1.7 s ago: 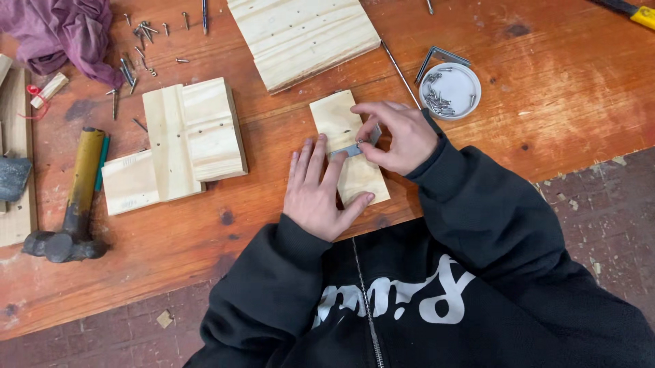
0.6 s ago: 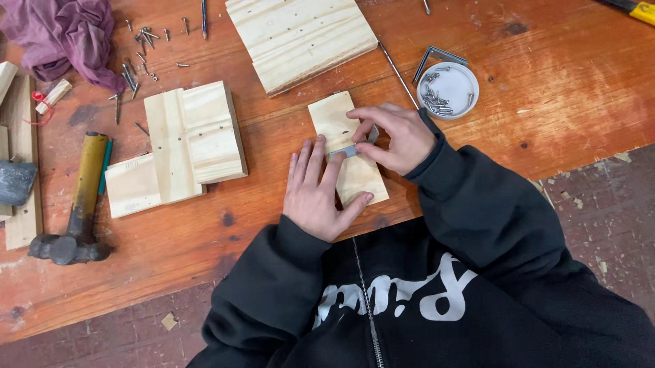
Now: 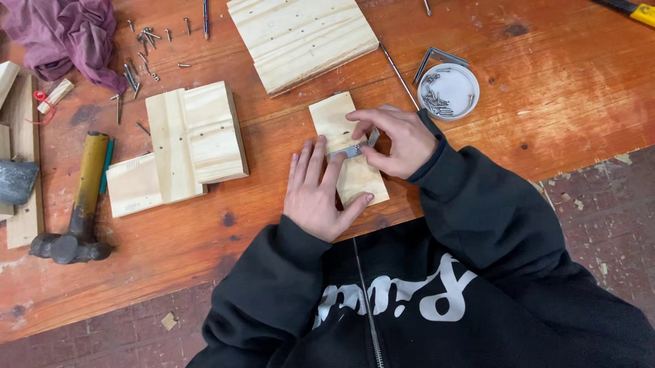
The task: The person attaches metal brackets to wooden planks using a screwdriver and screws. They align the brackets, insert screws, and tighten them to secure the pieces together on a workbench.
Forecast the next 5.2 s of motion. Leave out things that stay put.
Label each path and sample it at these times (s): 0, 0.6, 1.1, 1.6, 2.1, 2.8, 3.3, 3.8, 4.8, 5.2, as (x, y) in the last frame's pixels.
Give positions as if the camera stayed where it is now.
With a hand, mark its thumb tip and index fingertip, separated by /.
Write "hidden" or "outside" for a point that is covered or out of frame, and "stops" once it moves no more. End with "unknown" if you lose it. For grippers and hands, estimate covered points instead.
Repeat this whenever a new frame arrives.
green and black screwdriver: (413, 101) (413, 101) (422, 114) (494, 65) (414, 101) (394, 85) (388, 95) (392, 96) (385, 96) (382, 100)
left hand: (372, 196)/(344, 154) (372, 195)/(343, 155) (383, 213)/(356, 154) stops
right hand: (361, 149)/(345, 118) (356, 154)/(354, 110) (421, 149)/(433, 120) (524, 72)/(600, 39) (420, 87)/(472, 30) (386, 72)/(433, 25) (375, 88)/(418, 33) (396, 83)/(448, 13) (384, 80)/(432, 35) (383, 82)/(419, 20)

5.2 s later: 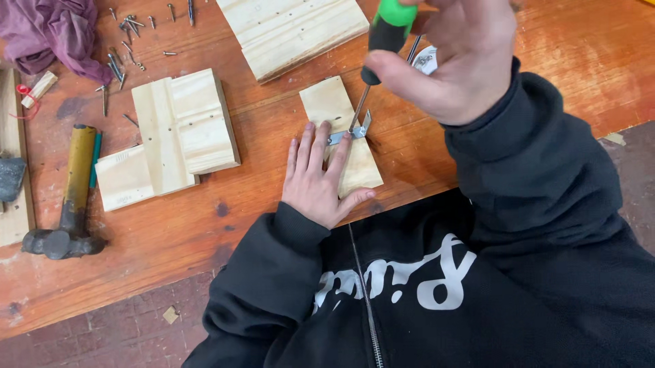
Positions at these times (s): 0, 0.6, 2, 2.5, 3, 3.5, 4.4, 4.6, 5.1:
green and black screwdriver: (372, 74) (371, 77) (364, 78) (362, 68) (363, 70) (356, 72) stops
left hand: (375, 194)/(348, 135) (376, 194)/(347, 135) (374, 194)/(346, 134) (374, 194)/(346, 135) (374, 192)/(337, 132) stops
right hand: (371, 54)/outside (378, 65)/(401, 8) (365, 63)/(403, 8) (365, 55)/outside (364, 62)/outside (353, 64)/outside (344, 60)/outside (357, 68)/outside (357, 70)/outside

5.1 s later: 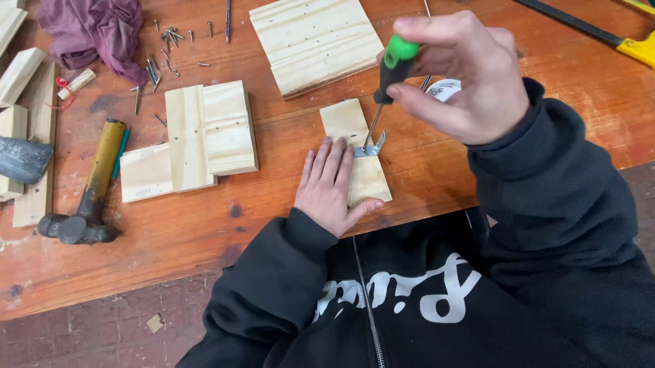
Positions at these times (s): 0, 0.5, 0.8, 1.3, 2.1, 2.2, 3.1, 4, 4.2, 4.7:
green and black screwdriver: (384, 95) (388, 91) (392, 94) (439, 91) (416, 127) stops
left hand: (384, 204)/(350, 147) (384, 205)/(351, 147) (383, 205)/(350, 147) (384, 205)/(350, 149) (385, 204)/(351, 148) (384, 204)/(352, 147) (373, 186)/(338, 153) stops
right hand: (385, 91)/(402, 29) (383, 79)/(412, 20) (386, 79)/(428, 24) (438, 101)/(472, 103) (446, 113)/(456, 110) (442, 112)/(450, 108) (380, 124)/(371, 121) (346, 155)/(349, 157) stops

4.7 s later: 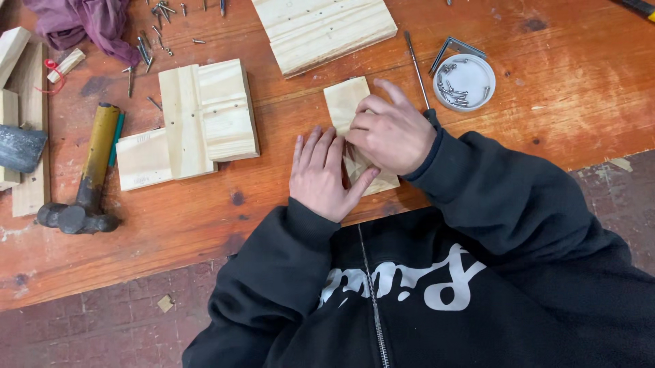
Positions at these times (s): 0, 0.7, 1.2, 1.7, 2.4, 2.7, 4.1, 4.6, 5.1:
green and black screwdriver: (428, 108) (428, 108) (444, 91) (457, 55) (422, 51) (418, 48) (405, 46) (399, 50) (393, 62)
right hand: (350, 139)/(354, 138) (401, 117)/(416, 104) (455, 116)/(465, 96) (512, 6)/outside outside/(434, 27) outside/(429, 27) (413, 21)/outside (394, 31)/outside (391, 48)/outside

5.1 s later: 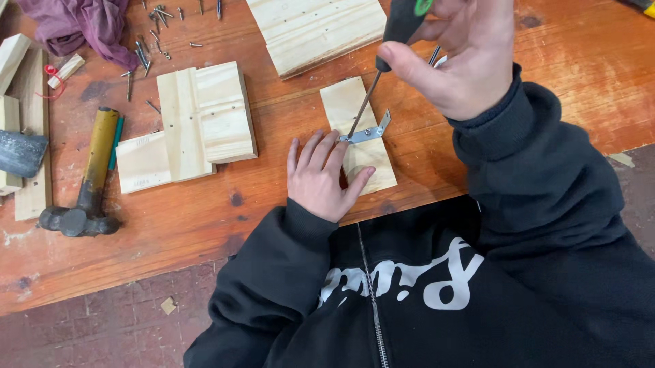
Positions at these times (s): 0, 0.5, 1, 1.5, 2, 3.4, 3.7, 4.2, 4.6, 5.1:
green and black screwdriver: (384, 61) (380, 72) (377, 76) (365, 85) stops
right hand: (382, 47)/outside (375, 60)/outside (380, 70)/outside (368, 79)/(394, 18) (363, 72)/(384, 14) (370, 70)/(400, 5) (363, 71)/(383, 3) (362, 76)/(383, 10) (352, 73)/(380, 7) (364, 69)/(389, 11)

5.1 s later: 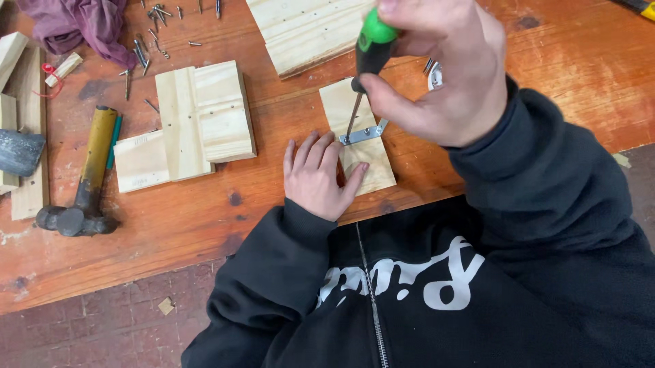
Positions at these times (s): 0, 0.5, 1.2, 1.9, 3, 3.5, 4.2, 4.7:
green and black screwdriver: (361, 83) (363, 81) (368, 75) (361, 85) (369, 64) (479, 14) (429, 94) (416, 74)
small silver screw: (366, 132) (366, 132) (366, 132) (366, 132) (366, 132) (366, 132) (372, 134) (376, 140)
left hand: (365, 164)/(341, 146) (365, 163)/(340, 146) (365, 163)/(340, 146) (365, 163)/(341, 147) (365, 163)/(341, 147) (365, 163)/(340, 146) (352, 162)/(340, 136) (375, 180)/(347, 137)
right hand: (364, 69)/(389, 11) (362, 69)/(392, 9) (371, 66)/outside (361, 78)/(379, 10) (358, 44)/(391, 0) (502, 9)/outside (430, 114)/(441, 105) (403, 140)/(391, 109)

